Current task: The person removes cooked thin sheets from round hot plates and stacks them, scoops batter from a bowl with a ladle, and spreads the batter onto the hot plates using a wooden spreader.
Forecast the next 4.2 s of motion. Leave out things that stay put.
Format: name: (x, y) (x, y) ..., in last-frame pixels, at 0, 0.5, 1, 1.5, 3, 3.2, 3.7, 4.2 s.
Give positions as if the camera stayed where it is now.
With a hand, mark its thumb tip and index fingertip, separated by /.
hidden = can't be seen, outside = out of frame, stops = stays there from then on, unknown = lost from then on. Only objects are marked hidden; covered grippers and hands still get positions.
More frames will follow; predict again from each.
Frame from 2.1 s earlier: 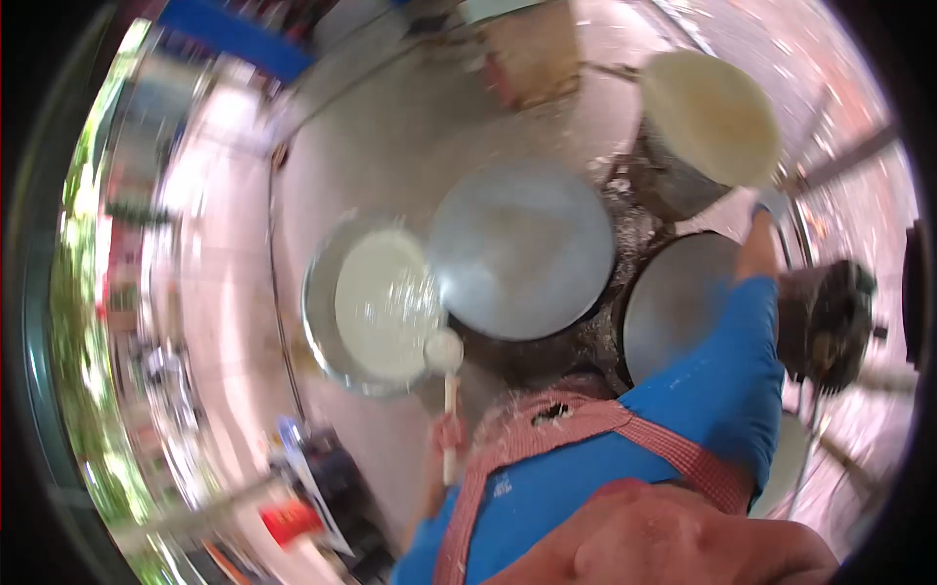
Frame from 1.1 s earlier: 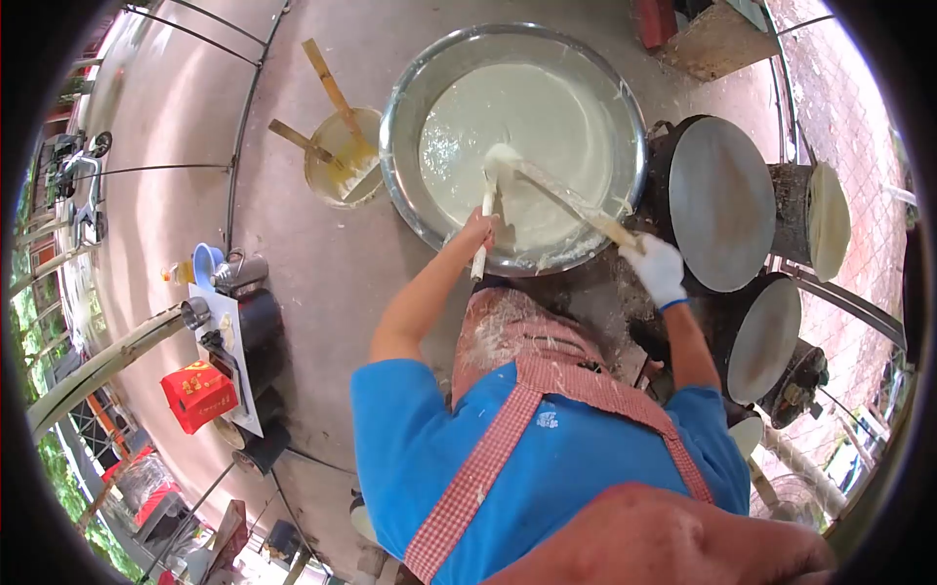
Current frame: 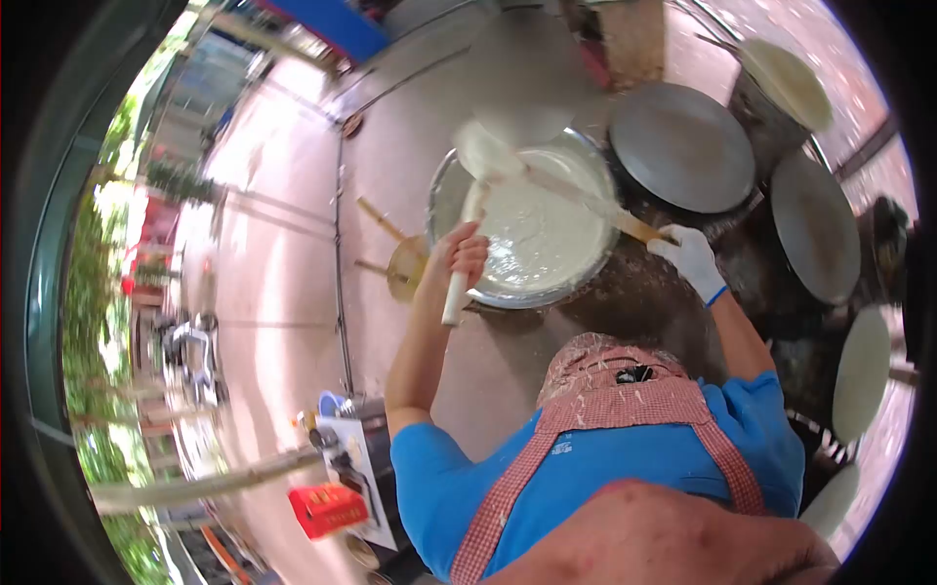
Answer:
metal ladle with pale handle: (477, 196) (644, 207) (675, 128) (633, 75) (575, 225) (570, 244) (561, 272) (546, 290)
long flat wooden spreader: (589, 202) (717, 267) (738, 160) (719, 132) (700, 153) (696, 113) (669, 122) (669, 150)
left hand: (473, 219)/(473, 230) (629, 202)/(644, 208) (674, 140)/(672, 127) (635, 119)/(624, 85) (592, 266)/(565, 245) (588, 283)/(561, 265) (585, 307)/(556, 290) (572, 327)/(543, 310)
right hand: (647, 247)/(653, 238) (753, 332)/(757, 331) (756, 222)/(758, 217) (725, 175)/(723, 175) (736, 176)/(730, 178) (730, 148)/(726, 149) (726, 141)/(723, 144) (728, 161)/(728, 163)

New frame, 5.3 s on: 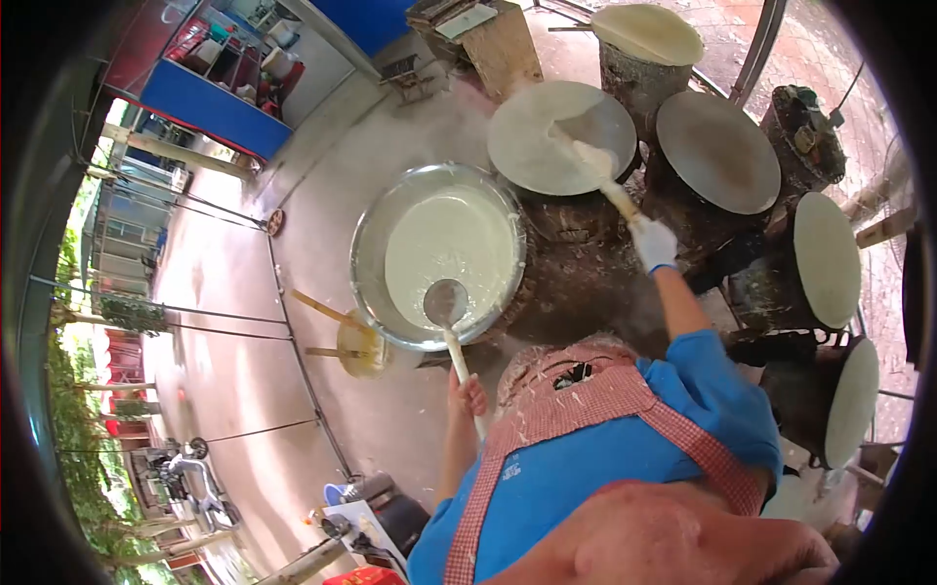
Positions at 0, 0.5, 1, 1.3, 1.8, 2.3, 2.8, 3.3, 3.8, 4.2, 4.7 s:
metal ladle with pale handle: (452, 344) (481, 323) (488, 305) (479, 313) (470, 303) (500, 193) (497, 228) (432, 259) (479, 288) (417, 322) (417, 330)
long flat wooden spreader: (602, 178) (611, 143) (612, 108) (609, 147) (625, 117) (602, 157) (548, 184) (506, 193) (527, 223) (542, 243) (521, 243)
left hand: (472, 375)/(462, 361) (494, 358)/(488, 346) (505, 342)/(499, 339) (486, 349)/(482, 360) (472, 325)/(471, 336) (508, 209)/(505, 219) (520, 244)/(517, 249) (445, 258)/(444, 263) (478, 317)/(467, 295) (409, 348)/(405, 325) (409, 355)/(406, 333)
right hand: (624, 223)/(626, 220) (630, 184)/(632, 186) (620, 131)/(623, 133) (621, 178)/(620, 175) (638, 161)/(641, 159) (645, 195)/(650, 191) (611, 216)/(611, 206) (554, 240)/(564, 226) (566, 282)/(580, 272) (593, 297)/(602, 281) (572, 295)/(582, 282)

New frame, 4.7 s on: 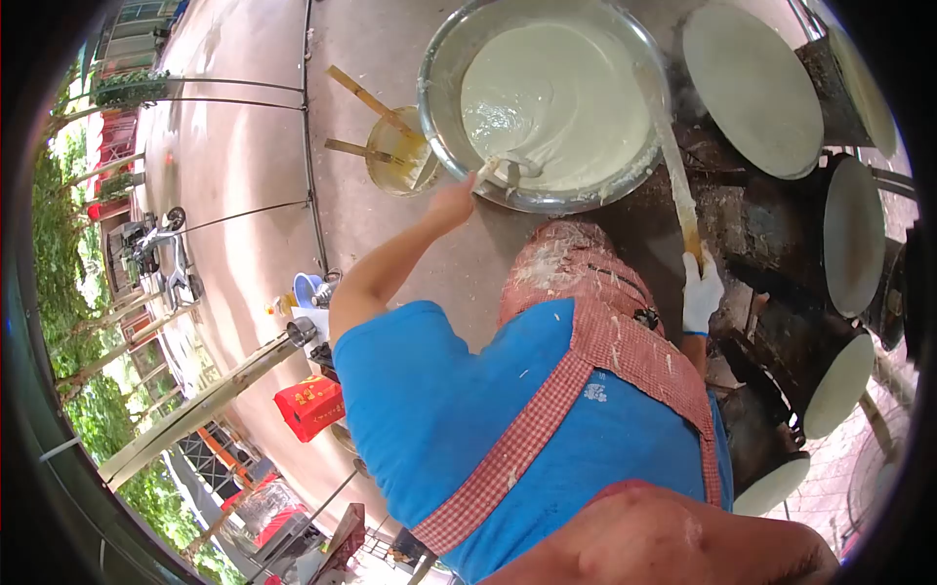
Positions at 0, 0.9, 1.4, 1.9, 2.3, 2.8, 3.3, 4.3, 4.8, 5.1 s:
metal ladle with pale handle: (490, 173) (511, 132) (508, 44) (523, 72) (553, 70) (552, 48) (488, 35) (505, 158) (457, 83) (310, 6)
long flat wooden spreader: (672, 161) (674, 150) (669, 152) (669, 154) (676, 168) (667, 164) (658, 160) (594, 170) (635, 136) outside
left hand: (469, 199)/(475, 170) (499, 156)/(491, 129) (505, 71)/(501, 51) (507, 98)/(514, 73) (530, 92)/(545, 69) (538, 75)/(541, 49) (476, 78)/(470, 47) (509, 162)/(508, 168) (455, 95)/(480, 86) (350, 24)/(343, 14)
right hand: (692, 257)/(704, 248) (687, 235)/(699, 229) (677, 240)/(692, 236) (677, 235)/(691, 230) (675, 250)/(691, 247) unknown

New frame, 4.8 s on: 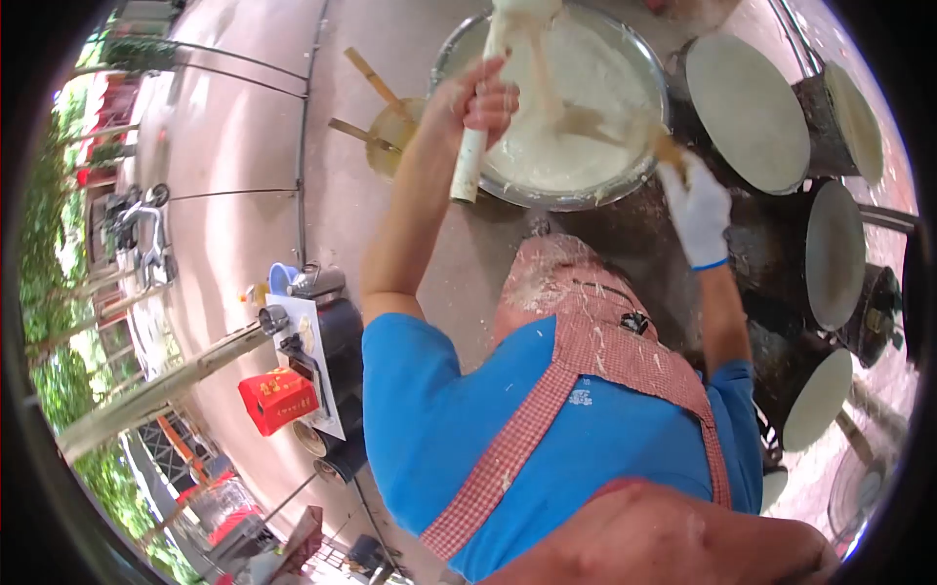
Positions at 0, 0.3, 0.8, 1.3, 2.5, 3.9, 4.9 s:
metal ladle with pale handle: (495, 51) outside (625, 75) (814, 206) (896, 229) (801, 216) (730, 237)
long flat wooden spreader: (641, 129) outside (699, 173) (800, 278) (856, 312) (861, 312) (843, 266)
left hand: (492, 61)/(514, 58) outside (599, 126)/(614, 129) (790, 212)/(777, 226) (876, 240)/(891, 228) (783, 255)/(787, 221) (723, 278)/(718, 249)
right hand: (665, 168)/(680, 156) (758, 116)/(766, 99) (711, 269)/(720, 257) (766, 353)/(762, 343) (834, 341)/(833, 340) (851, 330)/(849, 321) (845, 318)/(840, 308)

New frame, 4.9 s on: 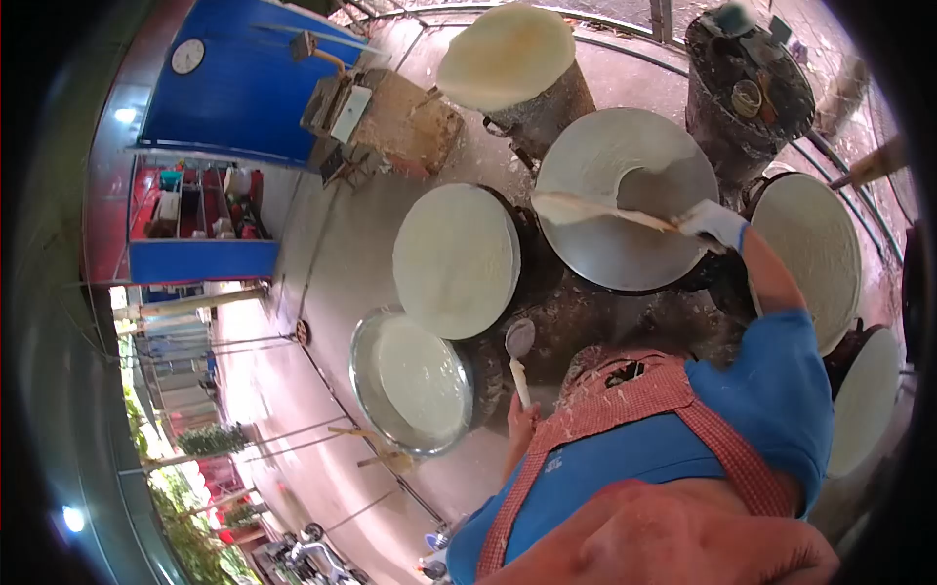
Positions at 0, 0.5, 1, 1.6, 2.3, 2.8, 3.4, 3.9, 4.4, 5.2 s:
metal ladle with pale handle: (518, 373) (516, 386) (504, 400) (483, 413) (503, 406) (522, 403) (537, 397) (514, 397) (522, 345) (561, 352)
long flat wooden spreader: (622, 214) (631, 231) (679, 265) (656, 317) (633, 302) (703, 266) (693, 225) (662, 281) (713, 251) (646, 325)
left hand: (536, 404)/(522, 387) (537, 419)/(521, 404) (521, 433)/(506, 415) (479, 454)/(483, 429) (498, 441)/(504, 428) (511, 445)/(520, 422) (529, 440)/(537, 414) (508, 421)/(518, 409) (520, 366)/(523, 374) (560, 365)/(555, 370)
right hand: (689, 233)/(680, 228) (700, 228)/(694, 227) (756, 281)/(757, 285) (660, 370)/(669, 361) (651, 349)/(658, 342) (707, 311)/(712, 302) (698, 266)/(693, 260) (673, 325)/(677, 311) (720, 284)/(725, 278) (661, 392)/(673, 383)

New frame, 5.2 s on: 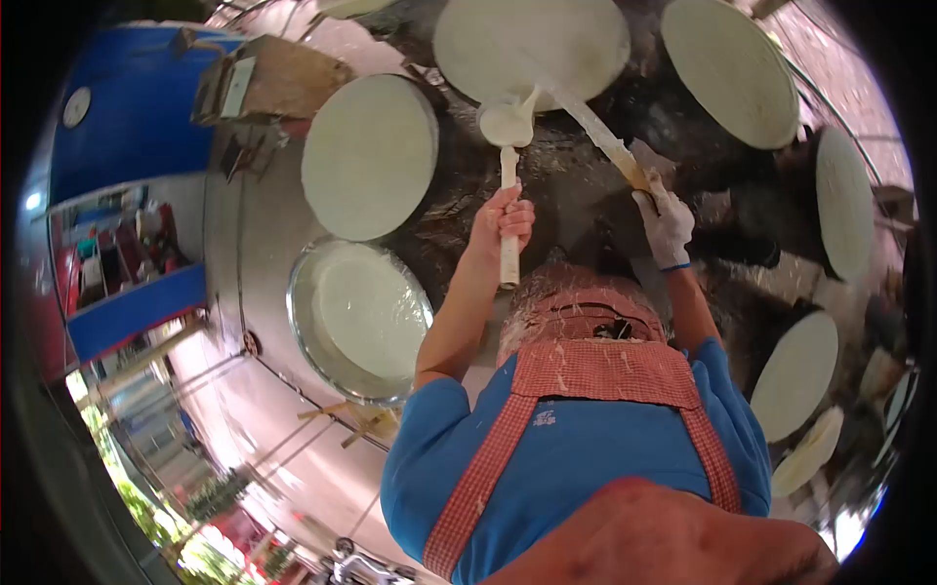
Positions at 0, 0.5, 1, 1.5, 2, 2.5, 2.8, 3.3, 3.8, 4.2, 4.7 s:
metal ladle with pale handle: (508, 167) (668, 235) (747, 319) (736, 362) (689, 445) (674, 419) (678, 419) (718, 409) (733, 403) (747, 411) (749, 393)
long flat wooden spreader: (591, 126) (735, 228) (742, 409) (607, 521) (660, 478) (711, 479) (713, 562) outside (758, 577) (789, 552) hidden
thin round cooked sheet: hidden (685, 495) (685, 495) (685, 495) (685, 495) (687, 500) (698, 530) (704, 576) (743, 560) (817, 492) (804, 454)
left hand: (512, 183)/(508, 193) (644, 252)/(666, 248) (736, 312)/(737, 328) (731, 345)/(725, 362) (683, 435)/(677, 448) (664, 410)/(660, 423) (670, 409)/(666, 423) (709, 401)/(706, 412) (722, 404)/(721, 403) (733, 415)/(733, 418) (733, 402)/(732, 406)
right hand: (639, 197)/(648, 178) (720, 310)/(731, 300) (722, 423)/(719, 422) (589, 503)/(581, 498) (602, 490)/(606, 499) (663, 516)/(666, 516) (684, 572)/(686, 573) outside (769, 580)/(769, 580) (794, 546)/(788, 545) (765, 479)/(760, 483)

